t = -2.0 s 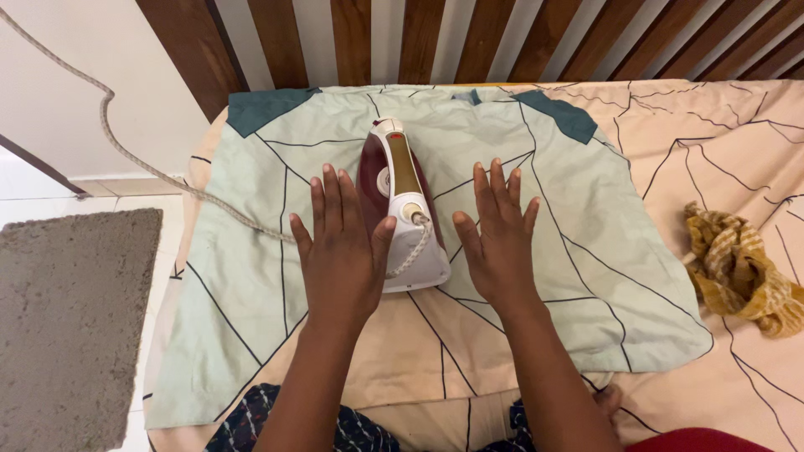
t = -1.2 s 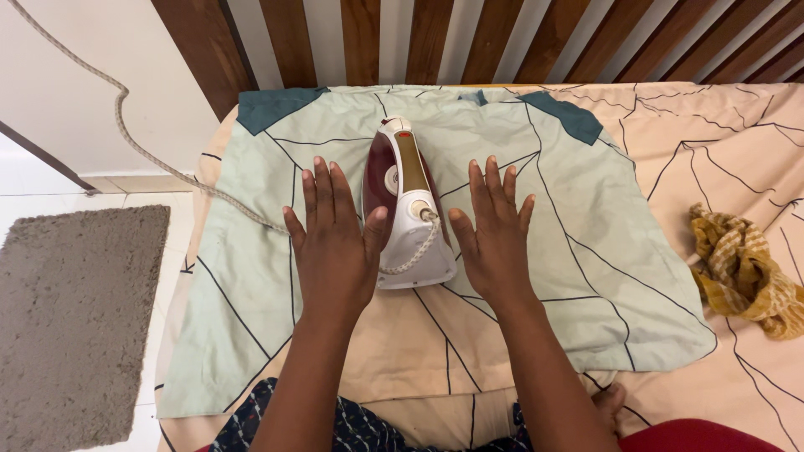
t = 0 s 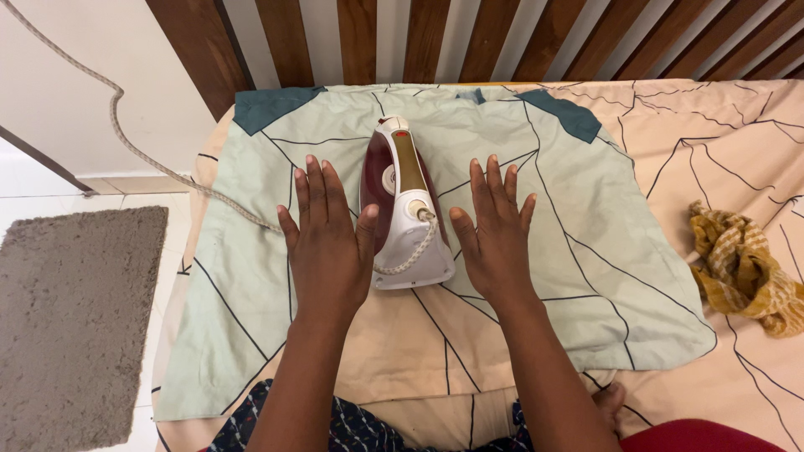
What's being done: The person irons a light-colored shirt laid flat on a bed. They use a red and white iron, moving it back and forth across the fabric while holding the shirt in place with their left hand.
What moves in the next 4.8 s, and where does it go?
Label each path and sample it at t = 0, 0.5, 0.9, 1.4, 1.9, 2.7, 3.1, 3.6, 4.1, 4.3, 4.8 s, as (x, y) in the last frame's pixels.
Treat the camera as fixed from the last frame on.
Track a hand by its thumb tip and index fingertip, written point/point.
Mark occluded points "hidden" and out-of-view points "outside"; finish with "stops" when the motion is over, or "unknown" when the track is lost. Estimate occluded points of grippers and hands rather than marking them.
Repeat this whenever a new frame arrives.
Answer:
red and white corded iron: (403, 203) (403, 203) (405, 209) (448, 250) (440, 256) (404, 209) (392, 189) (392, 187) (377, 189) stops
left hand: (375, 206)/(323, 166) (365, 204)/(316, 167) (338, 237)/(294, 208) (367, 358)/(331, 312) (380, 380)/(354, 337) (391, 359)/(356, 321) (387, 348)/(354, 288) (327, 264)/(317, 256) (299, 209)/(288, 203) (313, 212)/(232, 170) (337, 289)/(301, 244)
right hand: (451, 210)/(476, 163) (445, 193)/(461, 153) (394, 179)/(401, 164) (466, 243)/(452, 197) (443, 235)/(463, 205) (410, 189)/(425, 158) (397, 167)/(414, 142) (387, 167)/(413, 137) (353, 220)/(360, 214) (373, 88)/(379, 107) (397, 165)/(407, 95)

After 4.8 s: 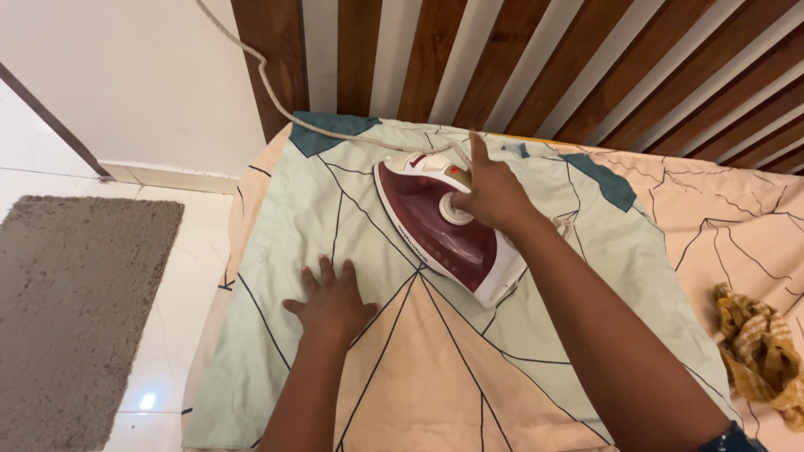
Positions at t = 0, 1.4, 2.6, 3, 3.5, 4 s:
red and white corded iron: (451, 223) (445, 233) (434, 241) (443, 291) (442, 294) (421, 252)
left hand: (376, 311)/(345, 261) (373, 345)/(343, 265) (374, 345)/(345, 266) (363, 368)/(337, 292) (383, 404)/(360, 363) (405, 381)/(375, 330)
right hand: (454, 203)/(472, 143) (456, 218)/(453, 180) (452, 231)/(443, 198) (464, 283)/(443, 244) (461, 286)/(445, 240) (435, 237)/(432, 190)

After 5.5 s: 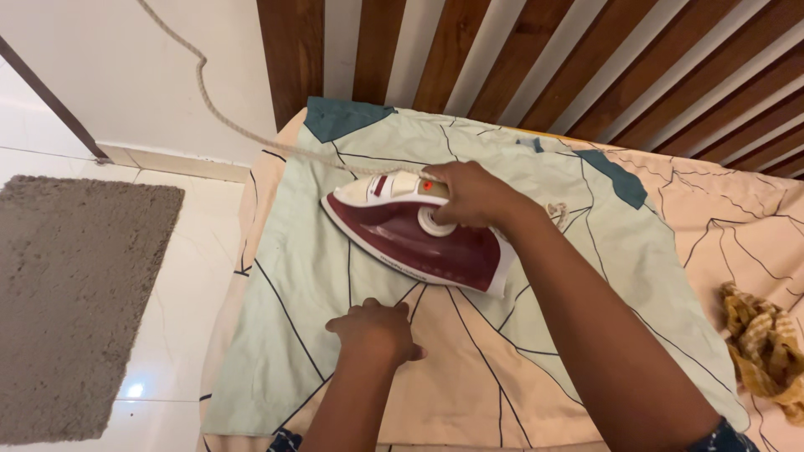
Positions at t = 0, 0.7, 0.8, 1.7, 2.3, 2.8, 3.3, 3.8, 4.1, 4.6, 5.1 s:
red and white corded iron: (421, 230) (427, 273) (426, 274) (381, 207) (376, 182) (386, 217) (416, 259) (414, 255) (411, 244) (398, 224) (392, 218)
left hand: (423, 357)/(399, 315) (433, 394)/(404, 343) (435, 393)/(401, 343) (445, 389)/(405, 337) (446, 386)/(408, 335) (439, 388)/(409, 340) (432, 396)/(406, 343) (434, 396)/(406, 345) (434, 394)/(406, 344) (437, 392)/(406, 341) (440, 391)/(408, 343)
right hand: (440, 220)/(425, 180) (452, 269)/(427, 223) (449, 267)/(426, 221) (394, 195)/(388, 149) (385, 168)/(386, 125) (401, 209)/(384, 162) (436, 259)/(414, 215) (433, 248)/(423, 200) (428, 231)/(424, 189) (408, 209)/(411, 169) (407, 207)/(399, 158)

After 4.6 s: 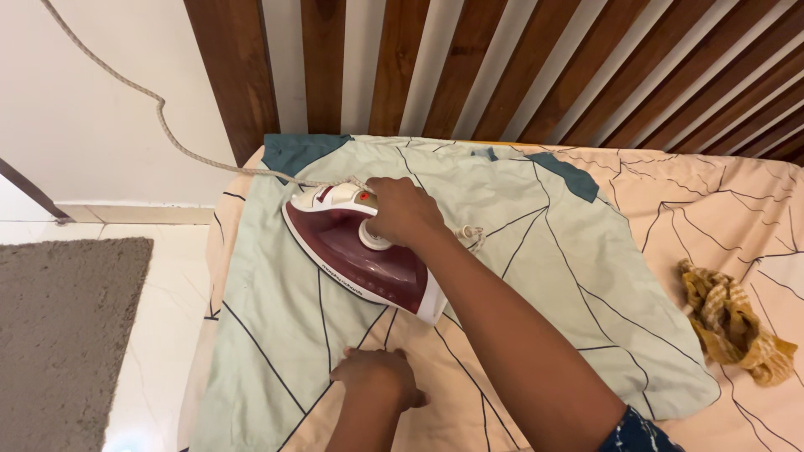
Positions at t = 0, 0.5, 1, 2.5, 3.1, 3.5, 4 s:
red and white corded iron: (364, 246) (358, 241) (354, 254) (388, 271) (377, 252) (369, 248) (368, 252)
left hand: (425, 403)/(390, 358) (427, 401)/(392, 359) (426, 401)/(394, 360) (418, 407)/(386, 365) (382, 345)/(347, 325) stops
right hand: (371, 230)/(369, 192) (370, 229)/(357, 183) (369, 250)/(348, 218) (401, 256)/(394, 219) (388, 234)/(383, 194) (376, 227)/(373, 187) (377, 233)/(373, 196)

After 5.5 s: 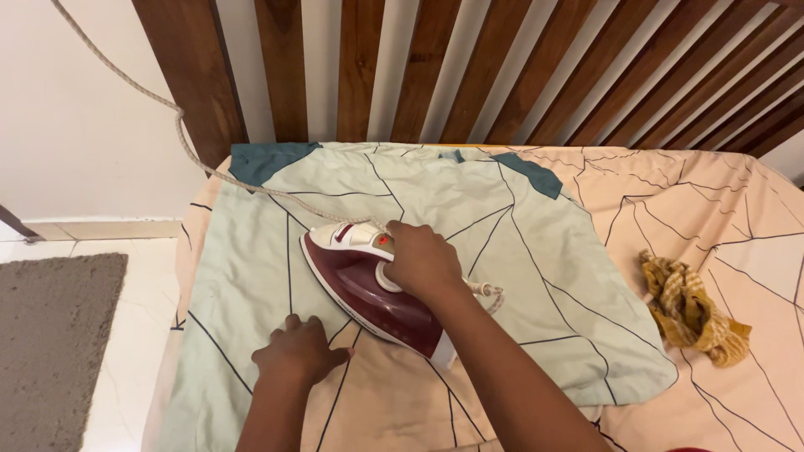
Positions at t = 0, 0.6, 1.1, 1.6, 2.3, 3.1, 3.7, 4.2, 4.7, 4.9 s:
red and white corded iron: (378, 288) (373, 276) (363, 261) (346, 246) (332, 251) (392, 301) (402, 299) (383, 267) (358, 244) (353, 245)
left hand: (352, 356)/(316, 336) (355, 356)/(318, 336) (358, 356)/(320, 335) (360, 355)/(321, 331) (356, 353)/(317, 330) (320, 350)/(278, 320) (309, 377)/(270, 318) (326, 354)/(275, 308) stops
right hand: (392, 268)/(392, 238) (386, 254)/(386, 226) (373, 238)/(371, 205) (359, 224)/(352, 197) (348, 240)/(326, 200) (408, 292)/(391, 247) (415, 284)/(420, 256) (391, 246)/(398, 217) (368, 230)/(359, 188) (368, 238)/(350, 201)

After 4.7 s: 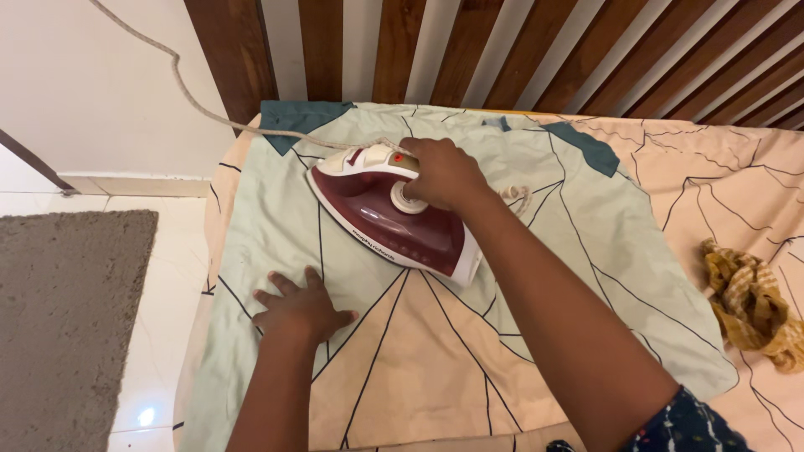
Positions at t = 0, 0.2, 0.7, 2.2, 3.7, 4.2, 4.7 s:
red and white corded iron: (396, 210) (390, 211) (411, 259) (431, 260) (403, 249) (439, 326) (440, 342)
left hand: (355, 318)/(306, 268) (355, 317)/(307, 267) (334, 335)/(285, 270) (339, 338)/(283, 270) (326, 348)/(284, 269) (322, 350)/(288, 271) (341, 340)/(285, 273)
right hand: (408, 196)/(400, 149) (408, 204)/(389, 163) (437, 254)/(408, 219) (447, 237)/(447, 193) (418, 236)/(404, 186) (464, 318)/(438, 272) (460, 329)/(457, 280)

